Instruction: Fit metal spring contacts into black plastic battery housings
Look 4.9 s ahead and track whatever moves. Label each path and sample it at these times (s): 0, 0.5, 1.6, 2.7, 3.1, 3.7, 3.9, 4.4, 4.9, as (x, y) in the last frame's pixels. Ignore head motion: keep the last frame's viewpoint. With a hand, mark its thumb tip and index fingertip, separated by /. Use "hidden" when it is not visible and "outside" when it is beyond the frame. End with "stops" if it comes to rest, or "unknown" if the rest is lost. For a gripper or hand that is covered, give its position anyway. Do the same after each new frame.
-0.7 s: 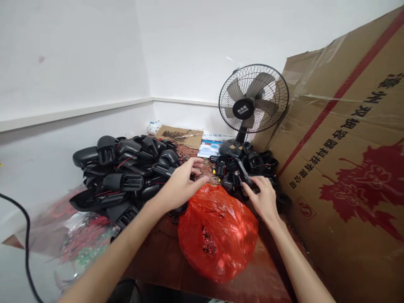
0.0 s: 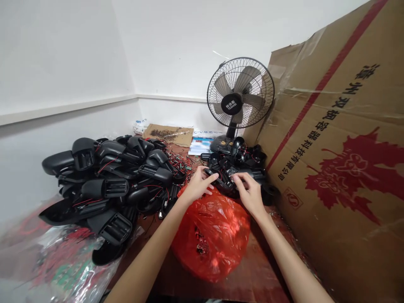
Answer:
black plastic battery housing: (220, 176) (215, 178) (219, 177) (203, 167) (206, 170) (206, 173) (204, 175) (200, 182) (217, 202)
left hand: (220, 174)/(210, 170) (215, 179)/(202, 172) (216, 184)/(206, 170) (193, 169)/(200, 167) (195, 173)/(204, 163) (201, 172)/(202, 165) (205, 177)/(196, 166) (197, 169)/(198, 170) (223, 191)/(224, 187)
right hand: (234, 177)/(232, 179) (232, 176)/(231, 173) (235, 182)/(247, 164) (211, 215)/(203, 217) (207, 218)/(207, 223) (203, 217)/(204, 220) (204, 215)/(204, 218) (229, 184)/(230, 181) (224, 187)/(220, 185)

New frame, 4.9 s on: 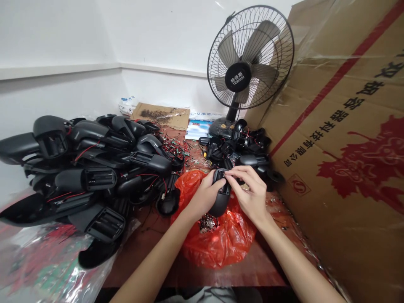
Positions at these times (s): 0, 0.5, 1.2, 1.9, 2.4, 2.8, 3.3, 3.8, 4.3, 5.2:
left hand: (227, 180)/(228, 175) (228, 186)/(229, 179) (225, 185)/(230, 181) (225, 172)/(225, 180) (226, 177)/(224, 169) (226, 176)/(230, 172) (226, 175)/(230, 175) (227, 175)/(230, 175) (227, 176)/(230, 176) (225, 175)/(224, 182)
right hand: (230, 176)/(225, 174) (232, 176)/(228, 176) (229, 179)/(227, 180) (228, 178)/(232, 166) (231, 178)/(230, 188) (230, 177)/(231, 170) (230, 177)/(228, 179) stops

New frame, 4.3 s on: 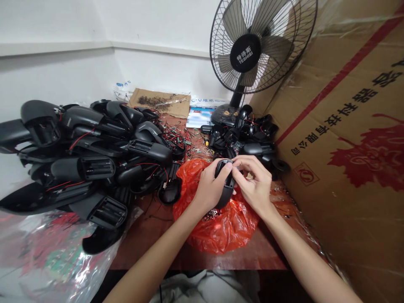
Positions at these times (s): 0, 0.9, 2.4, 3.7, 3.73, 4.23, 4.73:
left hand: (231, 165)/(234, 165) (229, 164)/(227, 171) (232, 163)/(232, 169) (235, 168)/(234, 174) (236, 169)/(235, 174) (237, 172)/(236, 183) (237, 175)/(235, 181)

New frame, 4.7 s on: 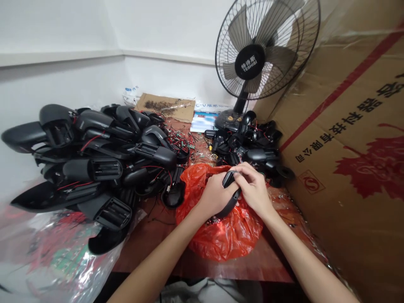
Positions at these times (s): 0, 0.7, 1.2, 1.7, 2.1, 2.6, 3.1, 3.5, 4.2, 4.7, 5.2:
black plastic battery housing: (229, 194) (247, 140) (101, 98) (114, 111) stops
black plastic battery housing: hidden hidden hidden hidden hidden hidden (239, 128) (234, 133) (256, 102) (250, 120) (244, 121)
left hand: (241, 181)/(239, 186) (204, 155)/(204, 155) unknown
right hand: (235, 174)/(230, 176) (261, 121)/(257, 117) (109, 90)/(112, 91) unknown

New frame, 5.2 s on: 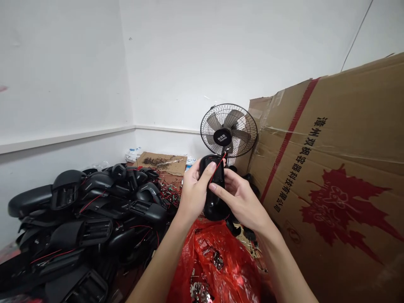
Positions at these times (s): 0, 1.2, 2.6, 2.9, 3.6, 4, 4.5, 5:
black plastic battery housing: (214, 185) (210, 184) (184, 170) (188, 171) (188, 177) (201, 184) (201, 181) (202, 180)
small metal spring contact: hidden hidden hidden hidden (205, 211) (219, 176) stops
left hand: (217, 164)/(220, 161) (207, 160)/(209, 154) (179, 156)/(184, 154) (183, 157)/(190, 156) (195, 163)/(194, 166) (221, 178)/(214, 172) (220, 177)/(213, 167) (220, 176)/(214, 169)
right hand: (210, 185)/(208, 171) (215, 187)/(211, 175) (201, 255)/(200, 261) unknown

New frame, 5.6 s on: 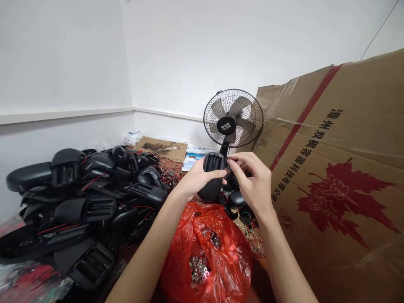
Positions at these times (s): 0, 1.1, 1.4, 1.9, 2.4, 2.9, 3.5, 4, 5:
black plastic battery housing: (212, 177) (216, 180) (216, 180) (216, 180) (220, 181) (220, 183) (220, 185) stops
left hand: (233, 173)/(225, 164) (231, 175)/(228, 165) (228, 172)/(227, 167) (229, 163)/(228, 166) (230, 157)/(233, 164) (232, 160)/(237, 168) (236, 180)/(237, 173) (240, 184)/(237, 187) (239, 187)/(236, 190)
right hand: (231, 161)/(227, 159) (229, 163)/(227, 164) (230, 164)/(227, 166) (230, 164)/(227, 168) (232, 162)/(226, 158) (230, 163)/(227, 163) (229, 167)/(220, 162) stops

